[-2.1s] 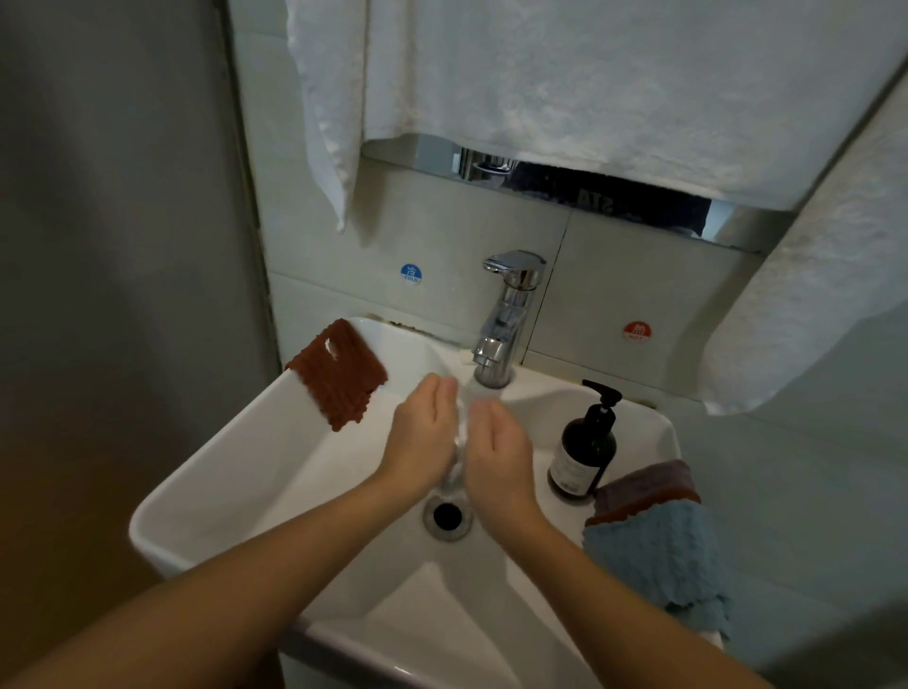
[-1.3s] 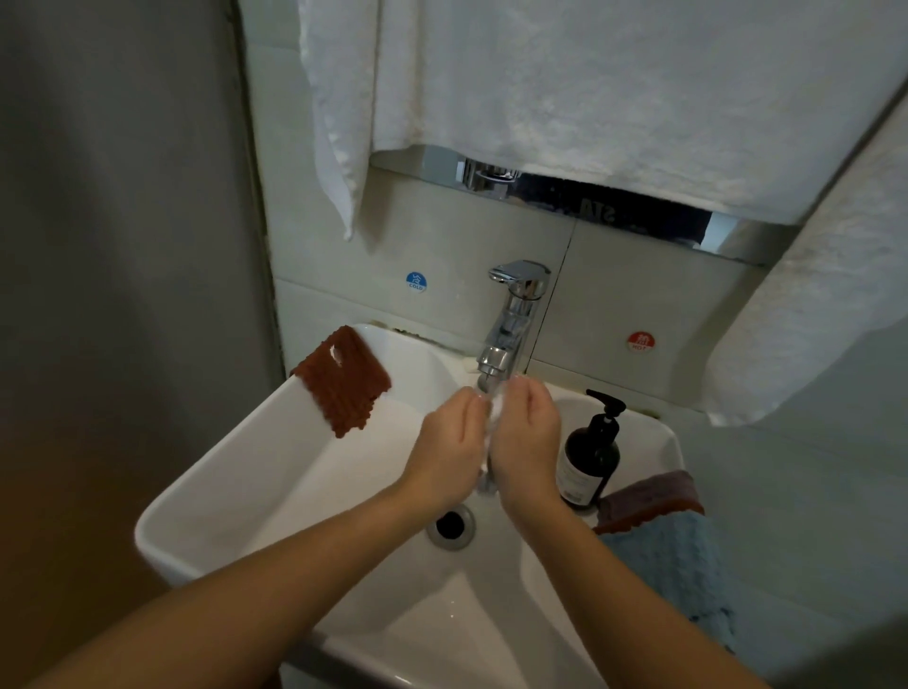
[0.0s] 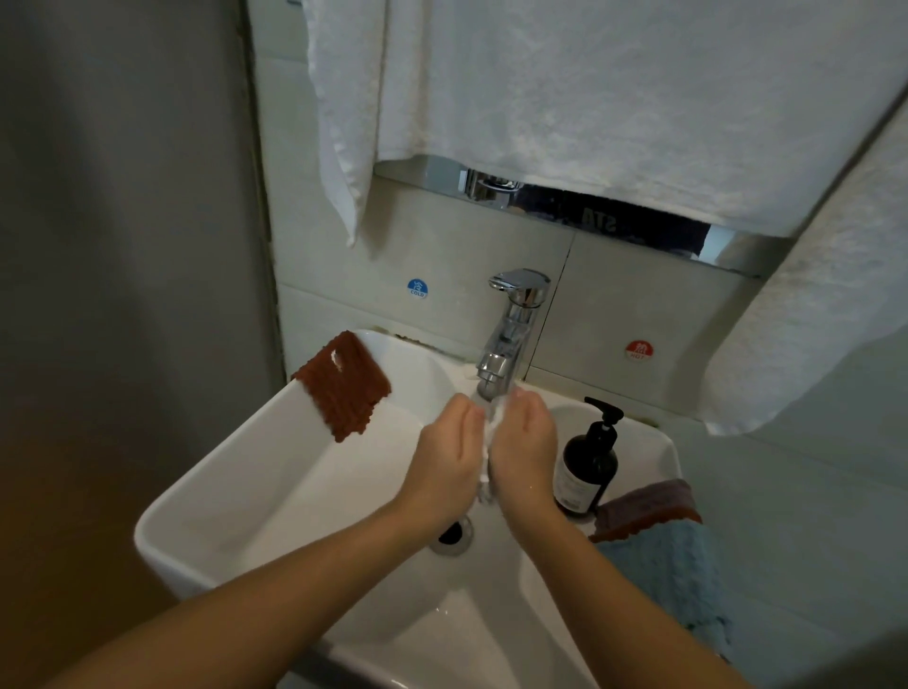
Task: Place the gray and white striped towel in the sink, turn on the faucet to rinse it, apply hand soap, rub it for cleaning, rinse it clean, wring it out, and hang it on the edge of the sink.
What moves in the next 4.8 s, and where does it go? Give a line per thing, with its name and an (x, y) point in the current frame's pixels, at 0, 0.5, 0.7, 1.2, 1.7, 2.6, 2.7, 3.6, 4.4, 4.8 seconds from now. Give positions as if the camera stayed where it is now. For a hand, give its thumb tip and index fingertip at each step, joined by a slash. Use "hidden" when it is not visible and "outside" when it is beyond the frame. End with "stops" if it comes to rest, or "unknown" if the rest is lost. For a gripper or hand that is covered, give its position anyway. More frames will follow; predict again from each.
gray and white striped towel: (487, 448) (479, 448) (494, 454) (471, 458) (453, 473) (463, 439) (469, 447) (457, 454) (492, 439) (485, 435)
left hand: (478, 407)/(484, 436) (478, 385)/(481, 413) (493, 408)/(500, 433) (464, 394)/(464, 419) (433, 408)/(454, 402) (455, 399)/(464, 409) (463, 408)/(472, 416) (448, 379)/(455, 404) (491, 408)/(492, 428) (480, 399)/(485, 416)
right hand: (517, 390)/(495, 407) (480, 441)/(470, 460) (525, 398)/(502, 418) (471, 452)/(472, 464) (453, 435)/(453, 417) (477, 417)/(463, 439) (490, 407)/(475, 431) (466, 427)/(460, 446) (517, 390)/(501, 400) (501, 411)/(484, 426)

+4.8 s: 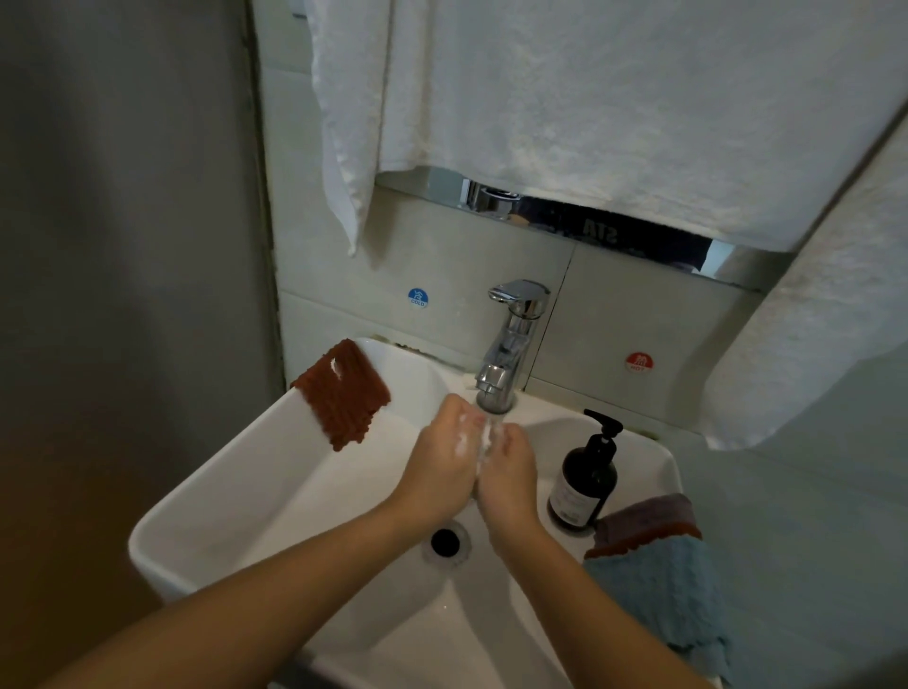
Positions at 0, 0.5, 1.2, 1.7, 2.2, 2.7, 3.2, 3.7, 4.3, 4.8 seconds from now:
gray and white striped towel: (484, 448) (478, 457) (471, 453) (480, 490) (467, 497) (464, 500) (466, 499) (464, 461) (468, 438) (467, 445)
left hand: (478, 411)/(483, 428) (476, 404)/(481, 429) (461, 445)/(458, 453) (466, 335)/(497, 316) (466, 339)/(508, 299) (475, 334)/(519, 291) (448, 360)/(487, 313) (440, 451)/(435, 449) (471, 419)/(471, 429) (456, 405)/(464, 421)
right hand: (500, 423)/(482, 438) (500, 411)/(481, 435) (503, 415)/(483, 433) (496, 425)/(483, 437) (499, 428)/(480, 434) (493, 432)/(476, 435) (493, 432)/(475, 437) (525, 427)/(511, 434) (490, 414)/(473, 419) (472, 442)/(457, 451)

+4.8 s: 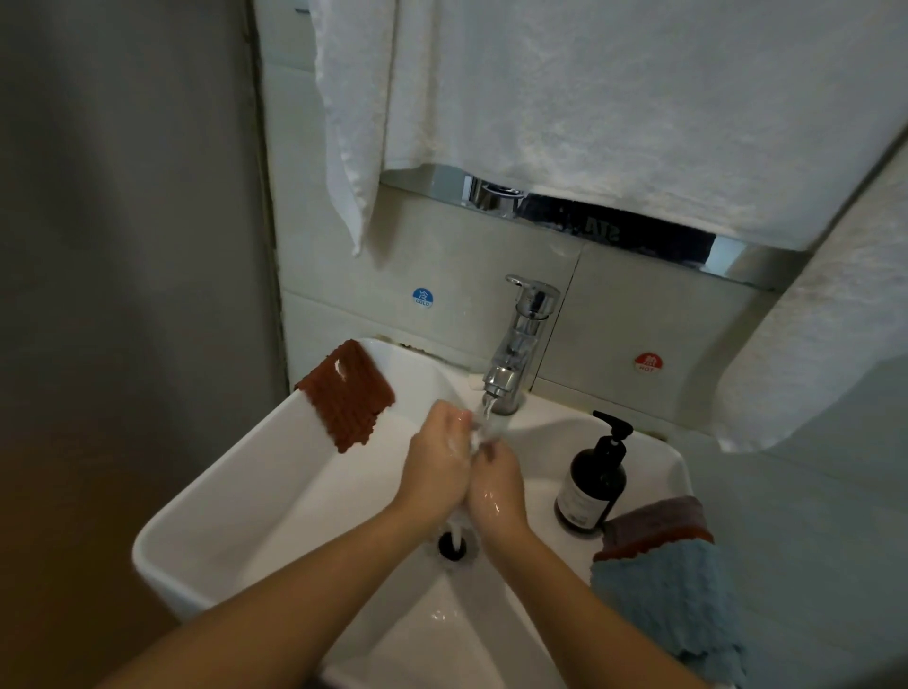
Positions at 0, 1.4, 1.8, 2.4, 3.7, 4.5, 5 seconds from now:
gray and white striped towel: (474, 448) (470, 469) (480, 469) (471, 467) (457, 471) (459, 472) (479, 460)
left hand: (463, 407)/(471, 423) (435, 483)/(451, 472) (476, 437)/(484, 451) (458, 416)/(454, 441) (447, 409)/(447, 418) (453, 423)/(452, 442) (475, 429)/(481, 446)
right hand: (479, 444)/(464, 453) (517, 436)/(502, 436) (502, 427)/(483, 435) (491, 410)/(470, 421) (484, 454)/(477, 460) (489, 442)/(479, 460) (492, 424)/(483, 429)

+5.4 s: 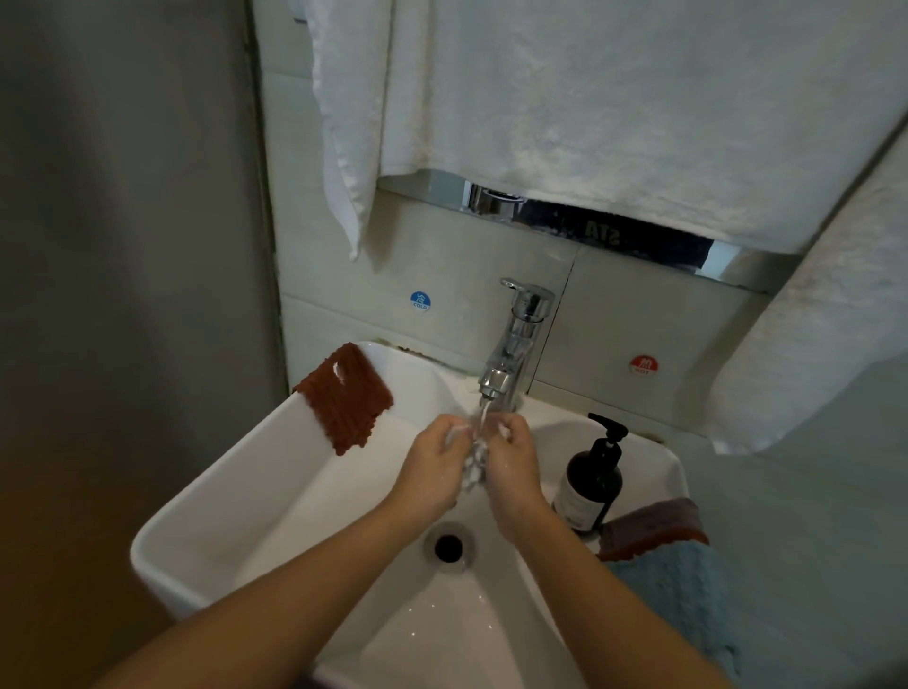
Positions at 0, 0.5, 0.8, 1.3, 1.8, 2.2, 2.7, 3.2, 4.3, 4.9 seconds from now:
gray and white striped towel: (475, 462) (464, 474) (473, 455) (472, 464) (475, 477) (461, 485) (456, 478) (480, 460) stops
left hand: (469, 421)/(477, 432) (461, 406)/(463, 427) (470, 420)/(474, 446) (467, 421)/(473, 433) (474, 429)/(478, 438) (459, 456)/(478, 427) (448, 416)/(454, 439) (467, 414)/(479, 430) (478, 428)/(485, 448) (468, 420)/(471, 442)
right hand: (484, 417)/(474, 420) (474, 448)/(457, 457) (472, 429)/(471, 431) (482, 436)/(468, 439) (500, 433)/(490, 450) (482, 449)/(464, 433) (494, 443)/(484, 457) (498, 425)/(481, 432) (510, 422)/(496, 429) (497, 417)/(480, 427)

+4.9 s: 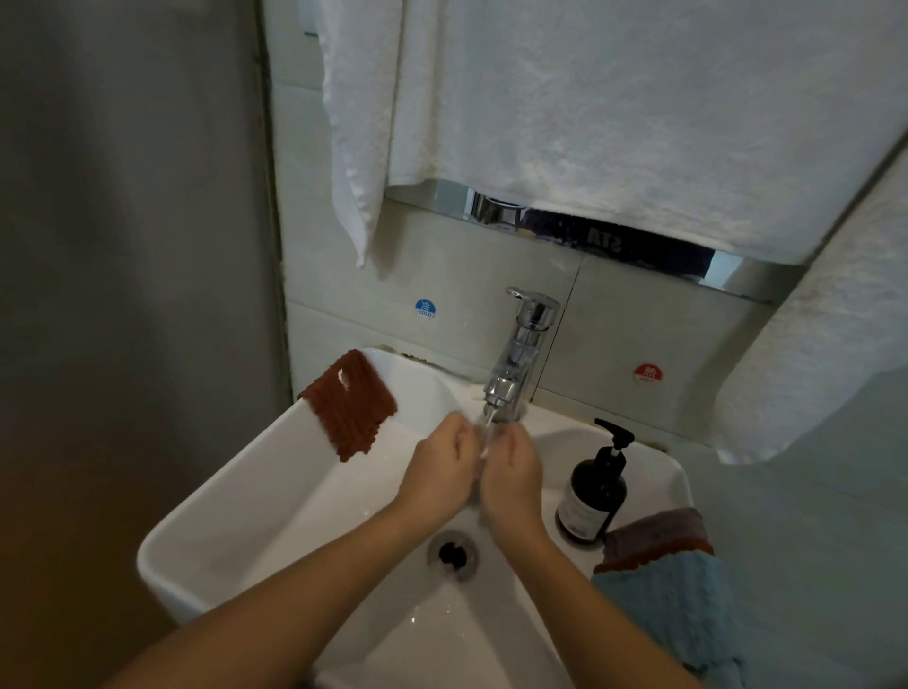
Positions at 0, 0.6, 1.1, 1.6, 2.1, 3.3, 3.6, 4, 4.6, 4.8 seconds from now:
gray and white striped towel: (481, 462) (469, 476) (467, 482) (476, 498) (470, 515) (469, 481) (475, 476) (478, 476) (483, 476) (482, 443)
left hand: (473, 427)/(476, 450) (464, 422)/(470, 439) (464, 421)/(470, 437) (487, 321)/(501, 262) (442, 383)/(483, 324) (467, 427)/(464, 448) (459, 424)/(470, 430) (470, 436)/(474, 463) (473, 424)/(482, 437) (470, 422)/(475, 445)
right hand: (502, 425)/(484, 435) (484, 427)/(469, 433) (478, 440)/(464, 448) (499, 431)/(489, 457) (492, 435)/(480, 456) (478, 443)/(470, 455) (483, 439)/(469, 428) (480, 444)/(463, 461) (481, 444)/(462, 444) (479, 433)/(462, 432)

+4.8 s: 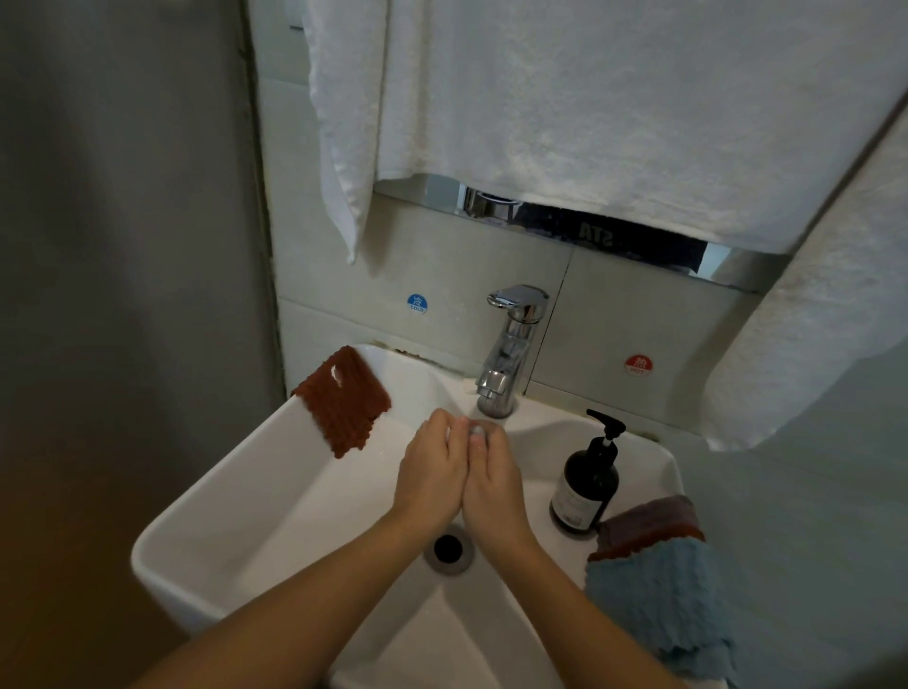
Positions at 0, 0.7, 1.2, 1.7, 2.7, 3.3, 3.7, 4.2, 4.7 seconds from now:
gray and white striped towel: (475, 436) (483, 465) (475, 468) (467, 471) (469, 444) (463, 456) (460, 464) (448, 461) (444, 467)
left hand: (463, 415)/(469, 438) (471, 421)/(477, 430) (459, 415)/(468, 448) (449, 418)/(463, 442) (484, 422)/(485, 438) (475, 426)/(482, 452) (451, 429)/(439, 429) (465, 440)/(466, 424) (390, 422)/(391, 407)
right hand: (473, 426)/(456, 426) (507, 420)/(499, 431) (470, 422)/(448, 446) (487, 439)/(476, 444) (492, 423)/(468, 439) (487, 430)/(467, 447) (489, 436)/(488, 434) (454, 457)/(464, 425) (481, 461)/(507, 447)

